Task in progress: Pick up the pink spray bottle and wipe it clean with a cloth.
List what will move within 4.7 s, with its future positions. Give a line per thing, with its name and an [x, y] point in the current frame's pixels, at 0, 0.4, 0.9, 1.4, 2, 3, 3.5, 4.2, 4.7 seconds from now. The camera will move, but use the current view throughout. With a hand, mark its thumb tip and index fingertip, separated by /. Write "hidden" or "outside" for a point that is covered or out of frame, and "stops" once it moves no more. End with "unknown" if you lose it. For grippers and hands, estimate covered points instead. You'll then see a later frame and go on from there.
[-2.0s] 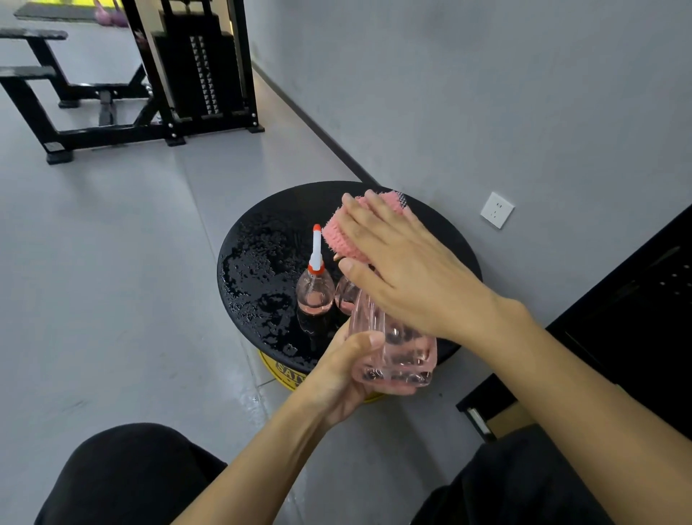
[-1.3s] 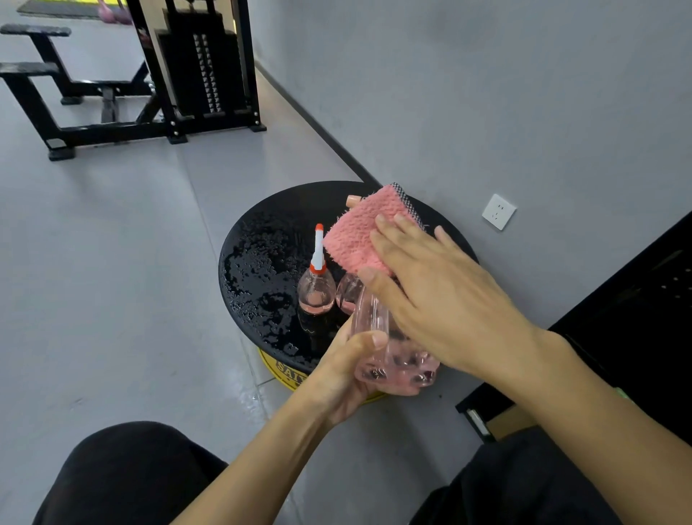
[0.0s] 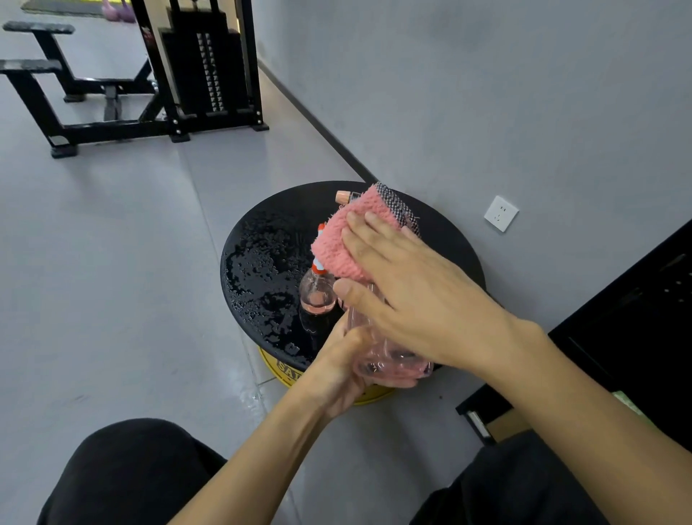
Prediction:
pink ribbed spray bottle with grey head: [383, 314] [384, 314] [389, 315] [390, 313] [388, 315] [392, 318] [391, 317] [389, 317] [396, 321]
pink cleaning cloth: [362, 231] [358, 227] [371, 229] [377, 225] [380, 234] [379, 225] [378, 225] [368, 232] [377, 230]
left hand: [402, 340]/[401, 294] [403, 340]/[405, 302] [403, 339]/[411, 306] [399, 340]/[409, 301] [406, 341]/[406, 302] [412, 350]/[409, 307] [405, 339]/[408, 303] [402, 339]/[403, 306] [414, 351]/[410, 311]
right hand: [337, 277]/[343, 216] [341, 265]/[339, 213] [368, 259]/[368, 204] [377, 258]/[371, 213] [381, 279]/[361, 232] [369, 254]/[364, 211] [372, 256]/[358, 213] [358, 272]/[331, 238] [360, 263]/[344, 223]

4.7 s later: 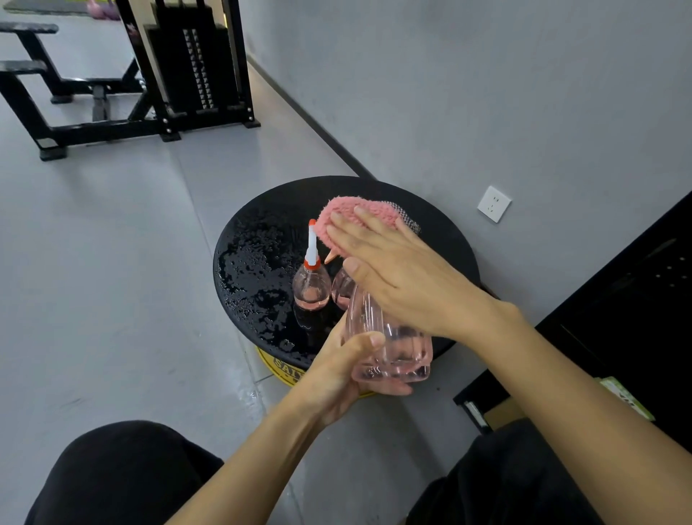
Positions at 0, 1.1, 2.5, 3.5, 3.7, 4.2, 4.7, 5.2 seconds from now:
pink ribbed spray bottle with grey head: [384, 314] [386, 318] [383, 318] [377, 313] [376, 313] [370, 306] [367, 306] [364, 305]
pink cleaning cloth: [362, 223] [369, 221] [370, 231] [365, 239] [368, 247] [370, 257] [364, 252] [356, 250]
left hand: [400, 342]/[399, 304] [396, 349]/[401, 301] [397, 348]/[400, 312] [390, 339]/[394, 304] [387, 340]/[395, 307] [381, 336]/[393, 299] [376, 339]/[399, 315] [368, 335]/[390, 306]
right hand: [345, 256]/[329, 217] [355, 248]/[344, 204] [354, 269]/[323, 245] [354, 268]/[340, 231] [364, 269]/[346, 251] [369, 282]/[370, 226] [370, 275]/[370, 218] [362, 269]/[360, 216]

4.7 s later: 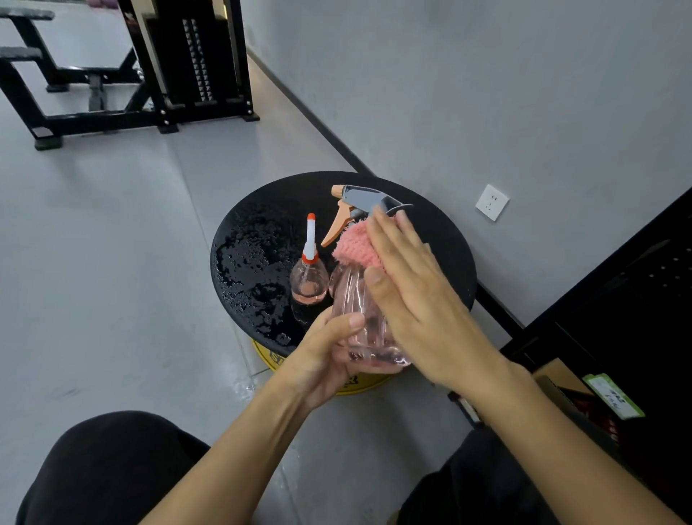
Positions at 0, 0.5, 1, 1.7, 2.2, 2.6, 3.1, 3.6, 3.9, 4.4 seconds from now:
pink cleaning cloth: [363, 245] [355, 242] [363, 251] [361, 279] [355, 277] [361, 238] [363, 241] [370, 258] [370, 278] [359, 274]
left hand: [374, 330]/[396, 307] [366, 326]/[388, 299] [365, 318]/[387, 293] [349, 313]/[370, 300] [340, 298]/[362, 297] [339, 298]/[375, 300] [365, 330]/[382, 300] [369, 338]/[389, 313] [363, 334]/[381, 309] [358, 321]/[378, 309]
right hand: [369, 267]/[370, 211] [360, 261]/[360, 208] [359, 274]/[369, 214] [325, 318]/[346, 243] [319, 320]/[339, 249] [353, 254]/[369, 201] [365, 261]/[374, 209] [378, 278]/[379, 226] [371, 311]/[379, 252] [362, 303]/[363, 244]

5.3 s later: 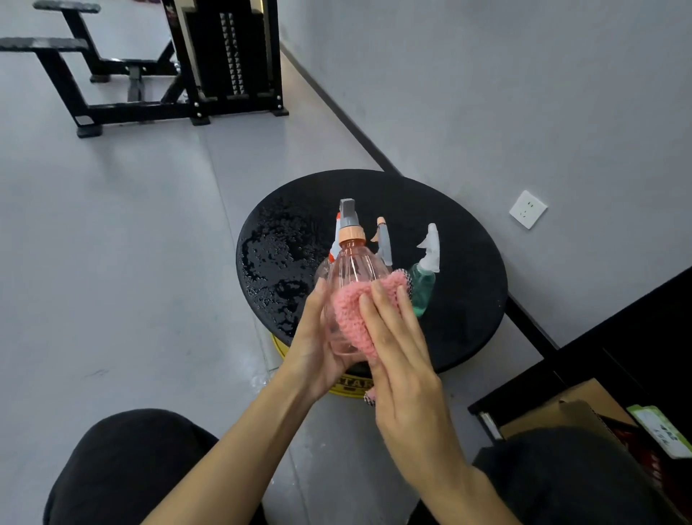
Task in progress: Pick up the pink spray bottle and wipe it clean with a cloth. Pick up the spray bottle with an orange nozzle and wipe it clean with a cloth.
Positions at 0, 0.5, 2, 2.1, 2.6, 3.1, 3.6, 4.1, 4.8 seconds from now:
pink ribbed spray bottle with grey head: [355, 284] [316, 266] [289, 266] stops
pink cleaning cloth: [368, 314] [360, 320] [381, 308] [385, 309] [400, 307] [401, 307] [407, 275] [382, 272] [371, 276]
spray bottle with orange nozzle and white head: [330, 264] [330, 264] [330, 264] [330, 264] [338, 272] [347, 300] [365, 275] [375, 273] [369, 285]
left hand: [339, 280]/[383, 293] [332, 274]/[334, 272] [318, 280]/[312, 278] [335, 279]/[329, 259] [345, 270]/[342, 259] [352, 333]/[354, 288] [375, 304]/[370, 283] [365, 270]/[381, 269] [345, 277]/[383, 279]
right hand: [377, 354]/[364, 288] [361, 304]/[345, 279] [388, 282]/[375, 270] [392, 283]/[379, 271] [408, 283]/[394, 272] [410, 282]/[396, 271] [414, 264]/[405, 243] [369, 308]/[366, 259] [360, 305]/[361, 252]

